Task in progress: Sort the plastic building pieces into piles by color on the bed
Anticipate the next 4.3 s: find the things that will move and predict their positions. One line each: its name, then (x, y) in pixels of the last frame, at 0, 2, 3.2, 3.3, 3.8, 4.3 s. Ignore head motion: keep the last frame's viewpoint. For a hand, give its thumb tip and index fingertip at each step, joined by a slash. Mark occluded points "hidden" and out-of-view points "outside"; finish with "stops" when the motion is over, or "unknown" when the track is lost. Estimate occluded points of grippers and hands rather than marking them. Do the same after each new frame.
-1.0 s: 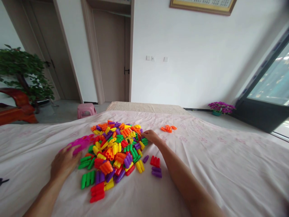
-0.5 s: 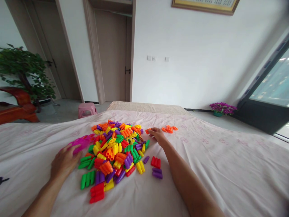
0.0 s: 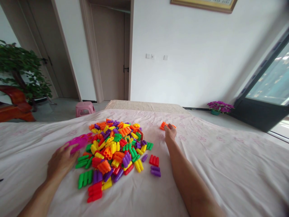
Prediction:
small orange peg piece: hidden hidden hidden hidden (146, 125) (161, 123)
right hand: (164, 125)/(165, 123) (156, 125)/(156, 127) (142, 134)/(139, 132) (141, 133)/(139, 132) (149, 126)/(147, 128) (159, 125)/(159, 123)

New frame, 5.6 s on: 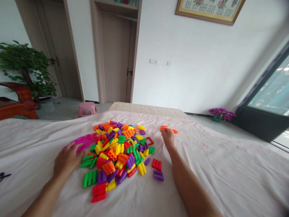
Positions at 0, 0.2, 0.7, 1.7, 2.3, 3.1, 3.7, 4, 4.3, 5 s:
yellow building piece: (140, 137) (140, 137) (140, 137) (140, 137) (156, 130) (184, 140) stops
yellow multi-tube piece: (141, 128) (141, 128) (141, 128) (141, 128) (141, 128) (141, 128) (141, 128) (141, 128) (140, 127) (157, 138)
right hand: (162, 129)/(161, 130) (169, 131)/(170, 128) (152, 132)/(149, 130) (143, 140)/(141, 138) (157, 132)/(155, 131) (185, 143)/(184, 138) (175, 134)/(172, 130) (145, 131)/(143, 126) (143, 130)/(142, 127) (161, 138)/(157, 138)

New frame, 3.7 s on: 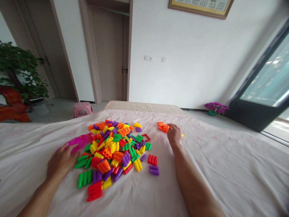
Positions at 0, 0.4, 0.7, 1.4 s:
yellow multi-tube piece: (137, 125) (137, 125) (137, 125) (153, 135)
right hand: (171, 129)/(168, 126) (141, 128)/(139, 124) (139, 127)/(138, 125) (157, 135)/(153, 135)

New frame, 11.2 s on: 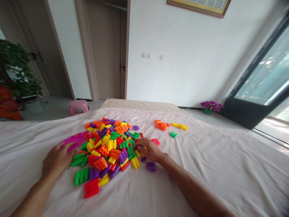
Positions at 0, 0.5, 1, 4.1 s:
green building piece: (135, 136) (134, 136) (137, 138) (176, 128)
right hand: (138, 147)/(133, 146) (138, 140)/(134, 136) (138, 141)/(136, 136) (173, 127)/(172, 129)

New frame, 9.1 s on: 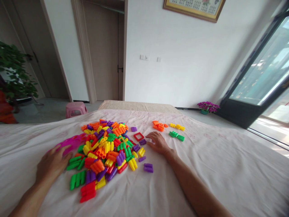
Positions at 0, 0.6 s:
right hand: (148, 143)/(145, 139) (152, 138)/(153, 132)

